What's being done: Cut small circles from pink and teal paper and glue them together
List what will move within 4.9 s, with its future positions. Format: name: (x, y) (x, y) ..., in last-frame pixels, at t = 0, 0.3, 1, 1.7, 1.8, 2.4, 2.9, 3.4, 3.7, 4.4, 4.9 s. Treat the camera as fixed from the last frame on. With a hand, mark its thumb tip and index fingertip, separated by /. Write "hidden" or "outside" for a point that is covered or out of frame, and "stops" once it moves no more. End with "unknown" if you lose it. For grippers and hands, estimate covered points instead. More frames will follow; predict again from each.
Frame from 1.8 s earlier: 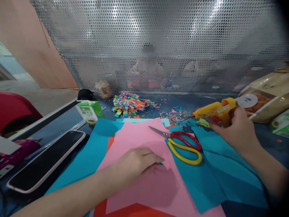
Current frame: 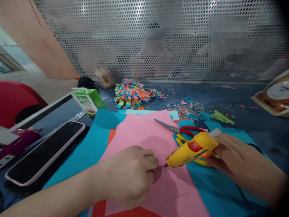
yellow hot glue gun: hidden hidden (201, 165) (236, 110) (234, 112) (236, 120) stops
small teal paper circle: hidden hidden hidden hidden hidden (171, 164) (171, 169) (167, 166) (168, 165) (171, 154) (169, 155)
small scalloped pink paper circle: (169, 170) (169, 170) (169, 170) (169, 170) (169, 170) (169, 170) (169, 170) (169, 169) (170, 165) (172, 156) (169, 157)
left hand: (148, 181)/(146, 187) (151, 179)/(156, 184) (149, 181)/(161, 182) (147, 177)/(165, 178) (146, 176)/(170, 178) (164, 164)/(174, 164) (161, 169)/(177, 167) (161, 170)/(165, 138) (159, 172)/(166, 141) (162, 157)/(165, 138) (165, 154)/(165, 137)

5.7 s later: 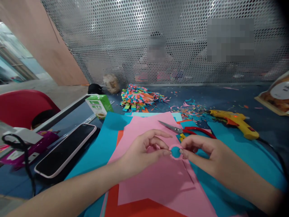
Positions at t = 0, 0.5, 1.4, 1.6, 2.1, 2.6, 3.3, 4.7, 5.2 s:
small teal paper circle: (176, 153) (177, 153) (178, 157) (179, 157) (178, 156) (179, 159) (176, 159) (179, 159) (180, 159)
small scalloped pink paper circle: (176, 154) (177, 155) (178, 159) (179, 159) (178, 158) (178, 157) (177, 160) (179, 158) (180, 160)
left hand: (173, 151)/(171, 138) (172, 153)/(172, 141) (175, 159)/(173, 146) (175, 159)/(173, 147) (179, 160)/(176, 144) (177, 160)/(174, 143) (177, 153)/(172, 141) (178, 158)/(177, 147) (178, 157)/(178, 145)
right hand: (179, 149)/(183, 157) (183, 149)/(180, 155) (182, 156)/(184, 164) (184, 156)/(185, 163) (183, 157)/(182, 163) (181, 157)/(183, 164) (180, 161)/(184, 168) (181, 159)/(183, 167) (183, 156)/(186, 166)

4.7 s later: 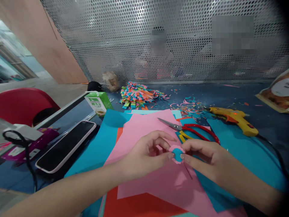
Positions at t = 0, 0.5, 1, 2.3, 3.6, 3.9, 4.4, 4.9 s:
small teal paper circle: (177, 155) (178, 155) (174, 155) (175, 155) (175, 164) (175, 168) (170, 160) (164, 153)
small scalloped pink paper circle: (177, 154) (178, 156) (174, 153) (175, 156) (176, 165) (175, 169) (171, 161) (165, 155)
left hand: (176, 154)/(175, 143) (177, 153)/(176, 142) (181, 164)/(177, 142) (174, 150)/(169, 140) (176, 157)/(172, 161) (174, 159)/(170, 164) (163, 156)/(168, 157) (159, 149)/(168, 150)
right hand: (179, 155)/(181, 163) (181, 152)/(184, 162) (177, 153)/(179, 163) (177, 155)/(185, 168) (178, 159)/(186, 173) (181, 161)/(183, 172) (205, 133)/(194, 133) unknown

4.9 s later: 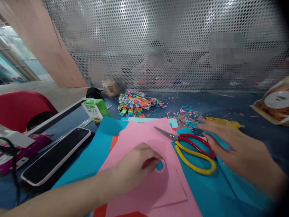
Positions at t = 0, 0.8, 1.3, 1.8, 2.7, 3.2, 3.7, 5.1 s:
small teal paper circle: (159, 166) (156, 160) (156, 161) hidden hidden hidden (164, 166) hidden
red and yellow scissors: (182, 143) (182, 142) (195, 135) (232, 122) (214, 131) (218, 128) (218, 129) (228, 122)
teal paper sheet with cut edge: (208, 190) (208, 190) (208, 190) (222, 182) (181, 156) (185, 128) (185, 140) (211, 188)
left hand: (154, 161)/(163, 163) (156, 162)/(164, 158) (158, 163)/(165, 160) (188, 166)/(193, 165) (135, 148)/(163, 148) (150, 135)/(165, 132) (152, 123)/(147, 103) (173, 162)/(178, 155)

